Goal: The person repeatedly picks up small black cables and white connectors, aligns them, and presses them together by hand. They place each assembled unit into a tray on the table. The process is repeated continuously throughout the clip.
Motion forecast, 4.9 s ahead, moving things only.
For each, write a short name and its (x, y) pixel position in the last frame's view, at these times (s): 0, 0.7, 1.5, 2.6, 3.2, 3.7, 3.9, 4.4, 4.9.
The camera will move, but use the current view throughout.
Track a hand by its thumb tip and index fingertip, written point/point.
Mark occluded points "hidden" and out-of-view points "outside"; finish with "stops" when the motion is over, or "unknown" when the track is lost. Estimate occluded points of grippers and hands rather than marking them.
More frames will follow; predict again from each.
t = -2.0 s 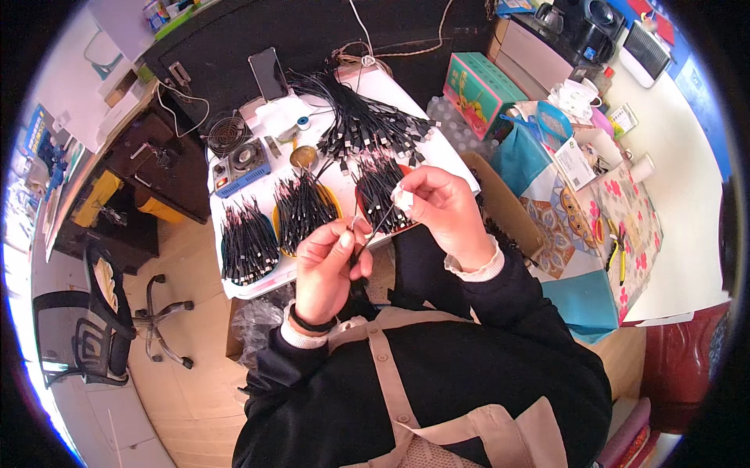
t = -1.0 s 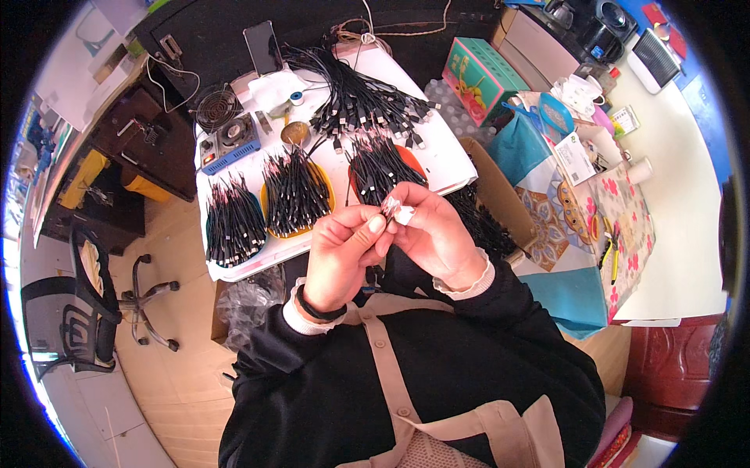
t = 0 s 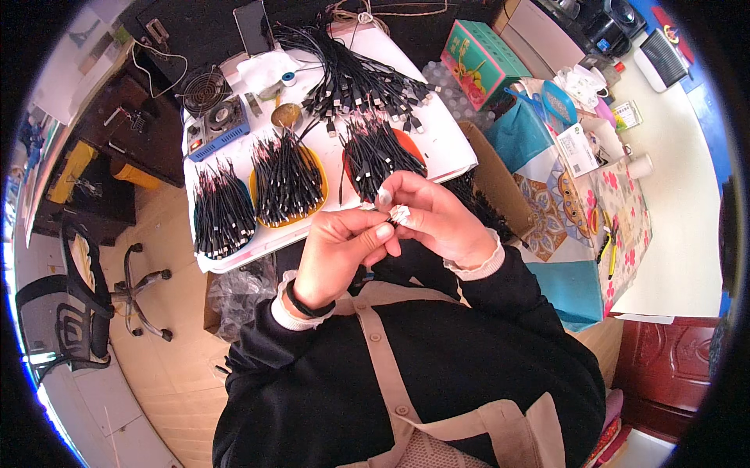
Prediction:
black multi-head USB cable bundle: (389, 226) (381, 223) (392, 237) (390, 240) (386, 262) (370, 278) (373, 279) (391, 260) (374, 282)
left hand: (387, 228)/(400, 228) (382, 229)/(389, 233) (383, 250)/(390, 238) (389, 250)/(394, 245) (380, 264)/(389, 265) (365, 256)/(378, 256) (366, 254)/(380, 251) (382, 260)/(384, 255) (369, 256)/(383, 256)
right hand: (398, 214)/(389, 201) (390, 216)/(403, 223) (412, 239)/(413, 230) (412, 242)/(412, 230) (403, 261)/(401, 249) (417, 231)/(412, 213) (412, 257)/(402, 241) (400, 250)/(400, 260) (396, 259)/(399, 247)

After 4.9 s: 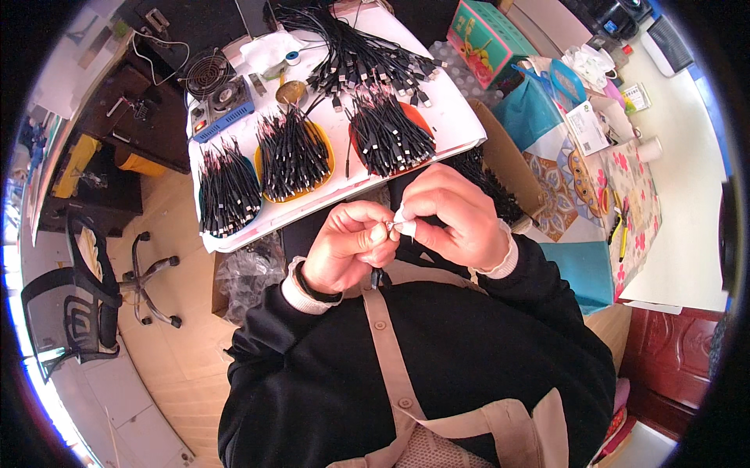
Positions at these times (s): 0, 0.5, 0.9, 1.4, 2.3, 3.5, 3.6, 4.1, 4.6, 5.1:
black multi-head USB cable bundle: (382, 252) (378, 251) (390, 231) (361, 199) (299, 199) (266, 212) (265, 212) (267, 207) (284, 211) (570, 140)
left hand: (377, 225)/(392, 226) (377, 222)/(392, 223) (382, 231)/(397, 228) (355, 197)/(365, 198) (283, 100)/(282, 98) (213, 105)/(213, 105) (212, 106)/(211, 107) (213, 104)/(211, 106) (221, 110)/(223, 98) (408, 122)/(399, 81)
right hand: (405, 228)/(408, 214) (404, 217)/(401, 206) (402, 229)/(405, 219) (382, 188)/(365, 172) (328, 187)/(302, 212) (292, 219)/(275, 234) (293, 217)/(276, 232) (294, 210)/(280, 229) (386, 254)/(379, 240) (570, 144)/(555, 133)

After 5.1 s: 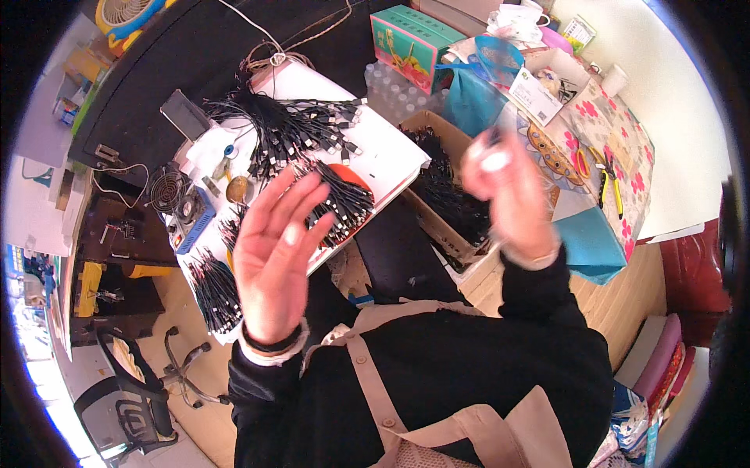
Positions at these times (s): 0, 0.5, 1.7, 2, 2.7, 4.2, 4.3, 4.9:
short black connector cable: hidden hidden (180, 295) (227, 293) (269, 292) (287, 292) (296, 289) (280, 260)
short black connector cable: hidden hidden (268, 211) (261, 221) (274, 289) (288, 289) (297, 288) hidden
left hand: (294, 229)/(285, 180) (250, 302)/(252, 295) (175, 291)/(176, 287) (219, 284)/(225, 277) (250, 276)/(251, 266) (290, 292)/(288, 279) (299, 288)/(299, 281) (277, 257)/(282, 253)
right hand: (486, 155)/(473, 144) (442, 135)/(446, 131) (267, 204)/(273, 200) (250, 206)/(252, 201) (270, 278)/(274, 272) (279, 276)/(276, 271) (287, 269)/(279, 271) (308, 190)/(316, 180)

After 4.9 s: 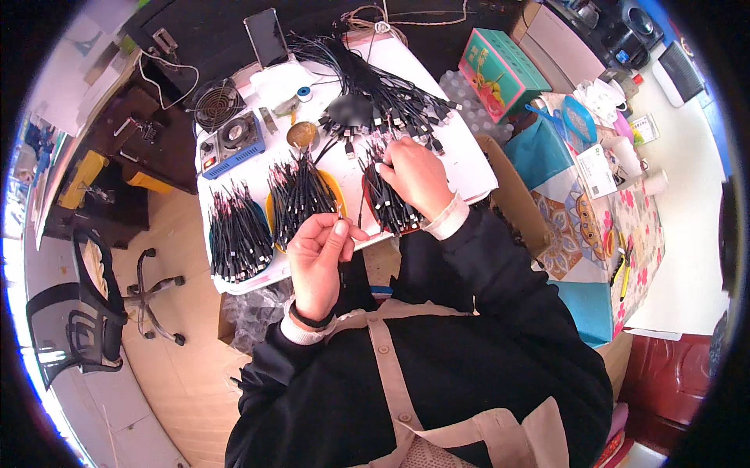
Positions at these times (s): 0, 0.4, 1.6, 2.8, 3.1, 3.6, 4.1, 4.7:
short black connector cable: (343, 228) (330, 234) (352, 277) (368, 263) (346, 243) (347, 225) (342, 233) (359, 265)
short black cable with wide plug: (387, 164) (383, 161) (358, 270) (370, 261) hidden hidden hidden hidden
long black USB cable: hidden hidden hidden hidden (406, 95) (464, 131) (351, 265) (391, 235)
left hand: (341, 224)/(348, 221) (330, 229)/(337, 227) (336, 241)/(347, 235) (368, 265)/(375, 263) (344, 239)/(354, 244) (343, 207)/(356, 208) (325, 180)/(340, 181) (360, 238)/(372, 236)
right hand: (381, 167)/(393, 161) (386, 159)/(395, 155) (356, 254)/(365, 246) (378, 237)/(364, 245) (405, 91)/(410, 90) (443, 104)/(448, 104) (386, 267)/(387, 257) (427, 210)/(424, 195)

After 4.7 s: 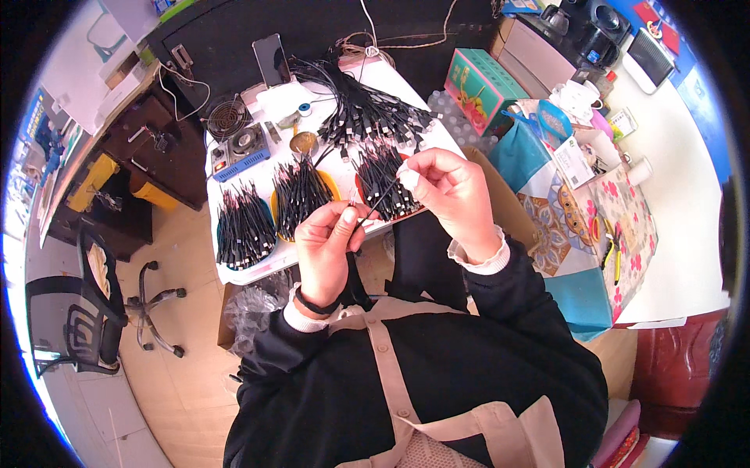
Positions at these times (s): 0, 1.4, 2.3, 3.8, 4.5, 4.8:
short black connector cable: (352, 234) (372, 224) (379, 237) (370, 237) (372, 254) (378, 250)
long black USB cable: (377, 204) (375, 222) hidden hidden hidden hidden
left hand: (352, 210)/(363, 208) (369, 217)/(382, 223) (375, 242)/(385, 237) (373, 238)/(381, 243) (369, 259)/(377, 263) (372, 255)/(376, 255)
right hand: (405, 178)/(403, 168) (387, 202)/(377, 199) (384, 220)/(369, 214) (375, 232)/(394, 232) (393, 257)/(384, 239) (390, 248)/(390, 235)

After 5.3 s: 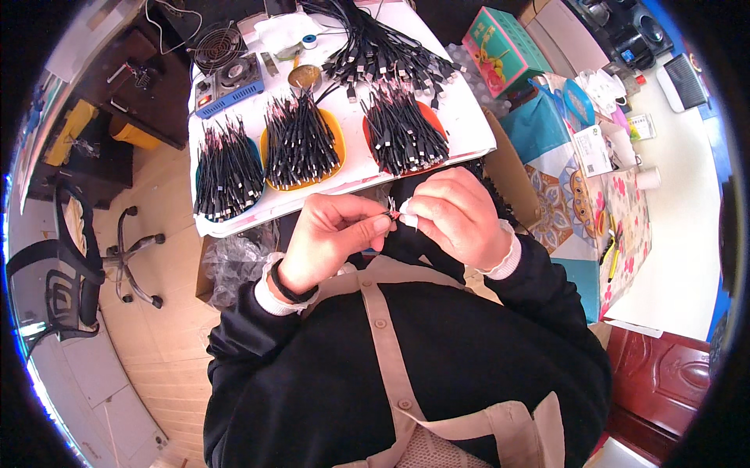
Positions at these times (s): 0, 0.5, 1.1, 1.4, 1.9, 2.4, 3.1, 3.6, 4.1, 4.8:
short black connector cable: (389, 216) (390, 219) (383, 238) (386, 239) (374, 253) (391, 233) (386, 228) (379, 268) (358, 243) (265, 81)
left hand: (385, 222)/(391, 226) (387, 225)/(391, 223) (376, 243)/(385, 237) (380, 243)/(386, 236) (364, 241)/(379, 231) (377, 231)/(387, 225) (379, 235)/(386, 225) (372, 240)/(394, 241) (352, 227)/(368, 214) (288, 65)/(289, 58)
right hand: (416, 219)/(415, 202) (417, 222)/(418, 205) (408, 231)/(402, 209) (406, 238)/(408, 229) (421, 235)/(414, 203) (398, 225)/(397, 230) (402, 221)/(393, 225) (401, 239)/(406, 228) (382, 218)/(382, 209) (323, 216)/(291, 223)

